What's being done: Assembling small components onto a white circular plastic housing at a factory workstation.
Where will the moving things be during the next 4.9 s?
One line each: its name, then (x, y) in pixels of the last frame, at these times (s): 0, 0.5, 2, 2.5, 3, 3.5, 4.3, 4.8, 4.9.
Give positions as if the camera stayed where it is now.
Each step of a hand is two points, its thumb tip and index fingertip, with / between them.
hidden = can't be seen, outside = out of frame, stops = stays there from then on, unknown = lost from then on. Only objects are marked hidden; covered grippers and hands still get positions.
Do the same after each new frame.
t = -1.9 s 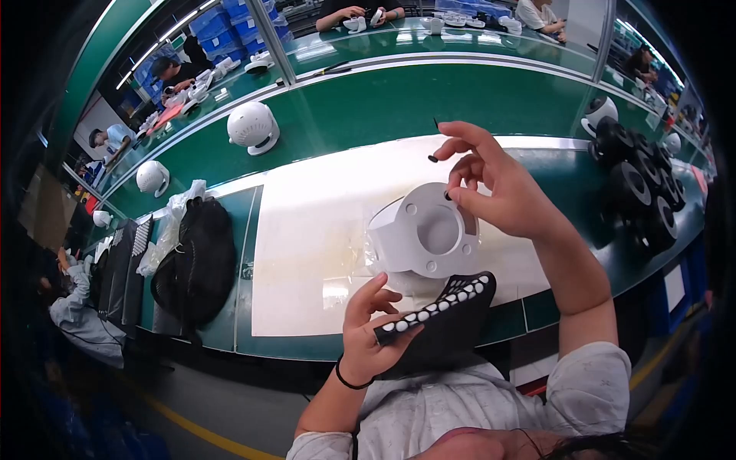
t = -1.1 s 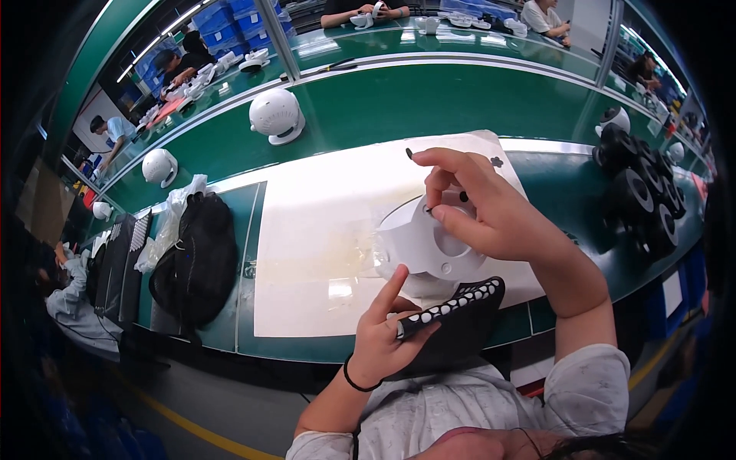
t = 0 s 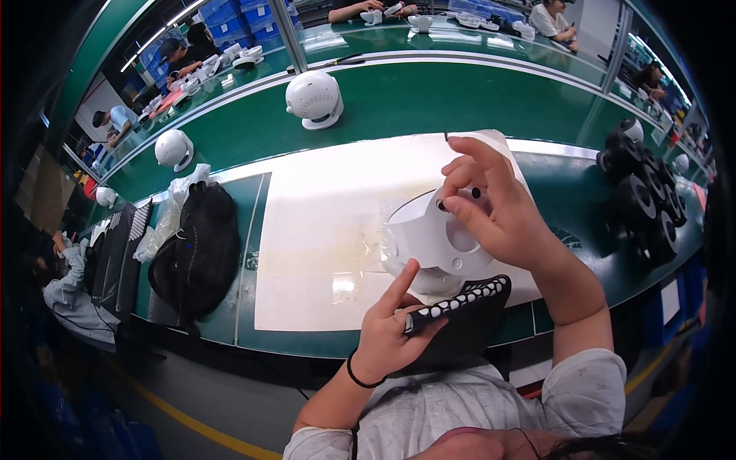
black sheet of adhesive pads: (461, 319) (445, 324) (417, 330) (415, 330) (403, 331) (383, 334) (367, 338) (369, 354) (372, 359)
white round plastic housing: (437, 237) (437, 237) (437, 237) (437, 237) (437, 237) (437, 237) (460, 82) (416, 88) (416, 88)
white round plastic housing: (314, 99) (314, 99) (314, 99) (314, 99) (314, 99) (314, 99) (314, 99) (314, 99) (346, 78)
left hand: (439, 322)/(429, 305) (423, 324)/(417, 306) (400, 322)/(397, 310) (399, 327)/(395, 312) (379, 327)/(377, 315) (361, 329)/(358, 313) (341, 348)/(335, 336) (322, 339)/(329, 344) (316, 338)/(320, 346)
right hand: (458, 202)/(451, 140) (451, 230)/(415, 207) (440, 305)/(414, 286) (451, 291)/(444, 252) (448, 269)/(444, 224) (429, 288)/(412, 262) (460, 121)/(460, 111) (375, 124)/(387, 115) (370, 111)/(387, 93)

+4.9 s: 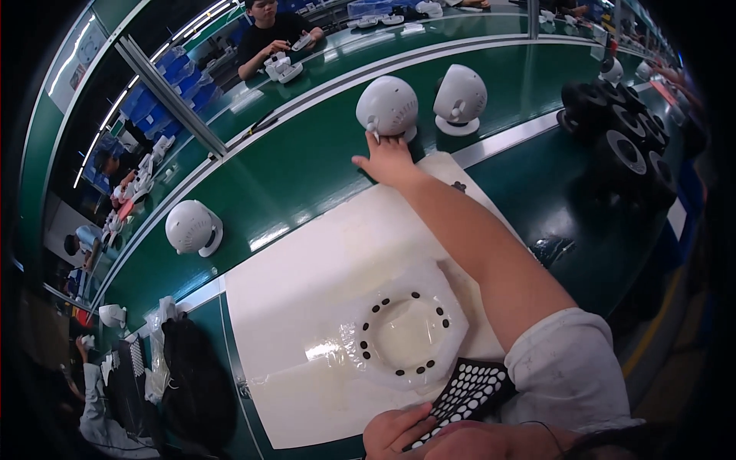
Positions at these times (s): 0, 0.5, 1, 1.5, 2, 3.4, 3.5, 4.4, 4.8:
black sheet of adhesive pads: (469, 397) (445, 408) (414, 423) (385, 432) (361, 444) (351, 444) (347, 442) (318, 448) (307, 455)
white round plastic housing: (388, 109) (378, 179) (377, 277) stops
left hand: (402, 408)/(409, 413) (424, 430)/(412, 420) (386, 432)/(371, 427) (358, 435)/(337, 425) (335, 442)/(318, 434) (329, 442)/(312, 442) (327, 442)/(310, 439) (301, 445)/(288, 444) (294, 452)/(282, 447)
right hand: (357, 157)/(366, 133) (379, 160)/(383, 153) (400, 343)/(389, 281) (404, 433)/(367, 407) (382, 441)/(373, 432) (271, 357)/(212, 313) (263, 358)/(208, 314) (225, 402)/(185, 384) (225, 421)/(181, 414)

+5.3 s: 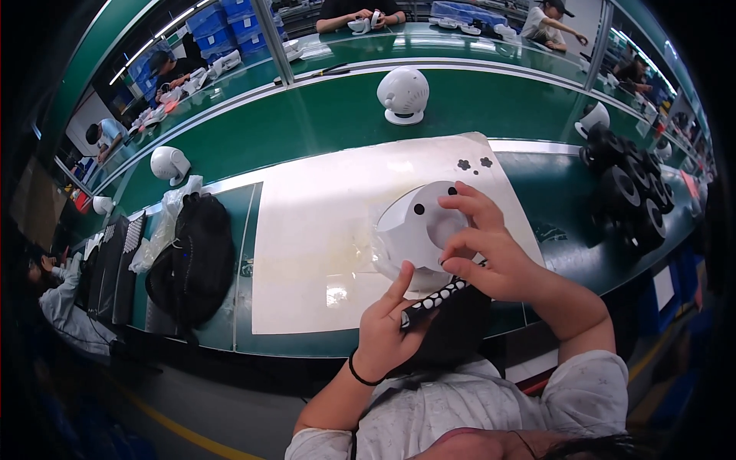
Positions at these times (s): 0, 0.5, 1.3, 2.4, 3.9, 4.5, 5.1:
black sheet of adhesive pads: (449, 320) (443, 320) (441, 313) (443, 316) (424, 311) (402, 339) (402, 341)
white round plastic housing: (404, 94) (404, 94) (404, 94) (396, 101) (407, 222) (390, 224) (390, 224)
left hand: (427, 314)/(424, 305) (423, 310)/(419, 304) (416, 310)/(412, 304) (402, 344)/(417, 323) (400, 314)/(395, 297) (385, 311)/(383, 297) (381, 312)/(377, 305)
right hand: (451, 271)/(453, 264) (446, 307)/(446, 261) (476, 249)/(472, 222) (397, 137)/(394, 135) (413, 194)/(403, 179) (382, 309)/(375, 303) (381, 312)/(367, 310)

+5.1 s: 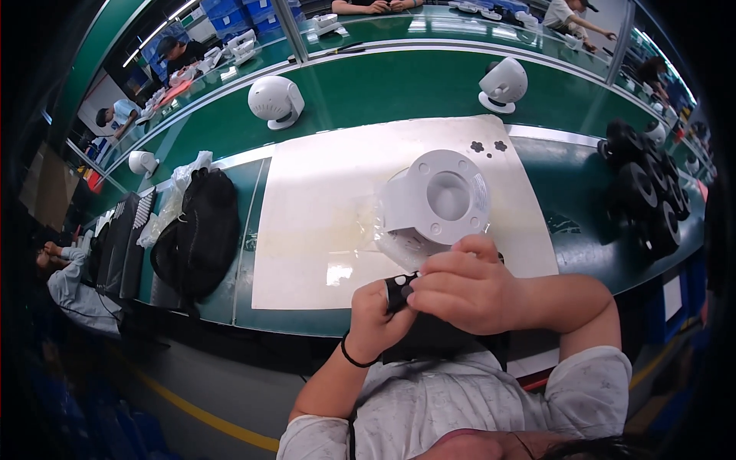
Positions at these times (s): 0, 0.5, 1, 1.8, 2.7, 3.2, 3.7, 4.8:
black sheet of adhesive pads: (443, 333) (434, 330) (423, 319) (411, 316) (403, 296) (398, 299) (399, 294) (382, 302)
left hand: (420, 301)/(417, 293) (418, 298)/(411, 294) (410, 296)/(402, 290) (388, 299)/(388, 291) (376, 290)/(365, 249) (377, 296)/(379, 282) (372, 292)/(372, 278) (356, 289)/(354, 276)
right hand: (429, 301)/(416, 298) (417, 296)/(408, 284) (428, 287)/(409, 270) (403, 315)/(380, 309) (423, 175)/(392, 132) (422, 221)/(367, 197) (371, 196)/(345, 141) (370, 246)/(373, 243)

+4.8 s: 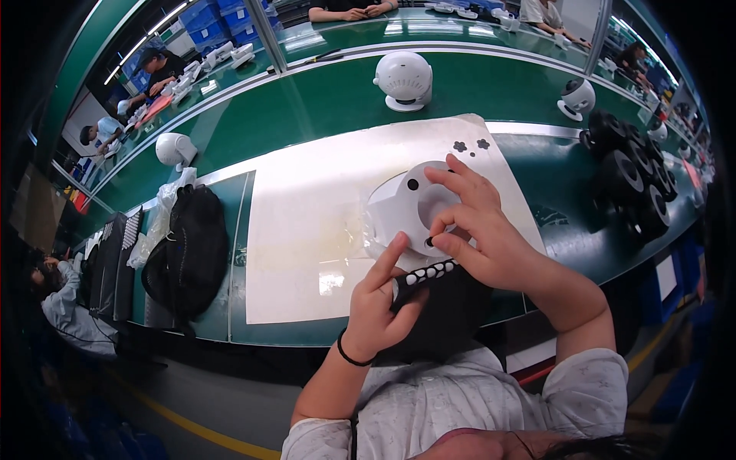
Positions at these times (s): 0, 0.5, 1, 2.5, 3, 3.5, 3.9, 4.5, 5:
black sheet of adhesive pads: (446, 304) (432, 308) (427, 300) (394, 331) (406, 341) (386, 326) (390, 317) (369, 305) (367, 308)
white round plastic housing: (416, 212) (416, 212) (416, 212) (408, 85) (444, 65) stops
white round plastic housing: (404, 79) (404, 79) (404, 79) (404, 79) (404, 79) (476, 68) (387, 177) (372, 221) (372, 221)
left hand: (417, 294)/(415, 280) (410, 291)/(411, 276) (402, 289)/(397, 283) (340, 321)/(347, 336) (330, 315)/(339, 318) (355, 331)/(355, 311) (356, 328)/(354, 314) (323, 307)/(316, 292) (333, 303)/(320, 287)
right hand: (442, 246)/(443, 243) (440, 269)/(441, 247) (458, 275)/(455, 268) (366, 117)/(359, 98) (408, 111)/(420, 106) (470, 94)/(472, 83) (420, 150)/(412, 134) (426, 304)/(389, 222) (397, 273)/(381, 248)

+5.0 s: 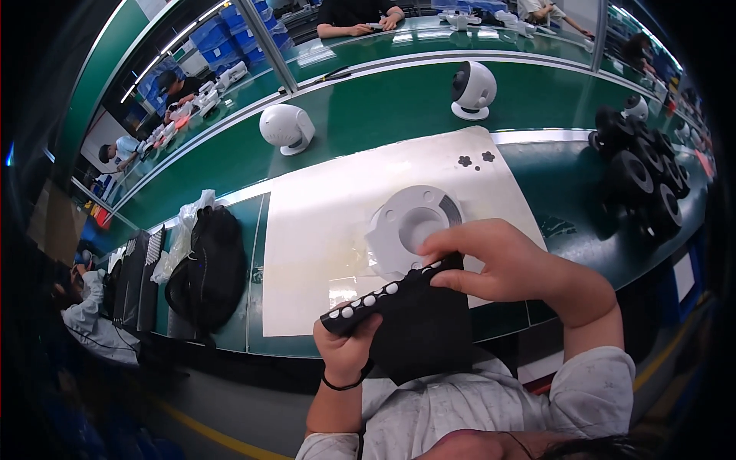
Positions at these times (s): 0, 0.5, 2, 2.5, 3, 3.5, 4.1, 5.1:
black sheet of adhesive pads: (412, 320) (414, 323) (443, 313) (444, 318) (438, 324) (431, 325) (425, 329) (428, 318)
left hand: (378, 316)/(367, 301) (385, 315)/(373, 315) (415, 316)/(410, 302) (417, 321)/(414, 307) (415, 321)/(416, 302) (409, 317)/(412, 299) (409, 312)/(409, 293) (405, 312)/(405, 297)
right hand: (443, 284)/(428, 261) (441, 284)/(426, 265) (446, 207)/(410, 157) (409, 223)/(384, 182) (411, 247)/(381, 222) (428, 275)/(427, 269) (425, 305)/(410, 274) (466, 269)/(447, 234)

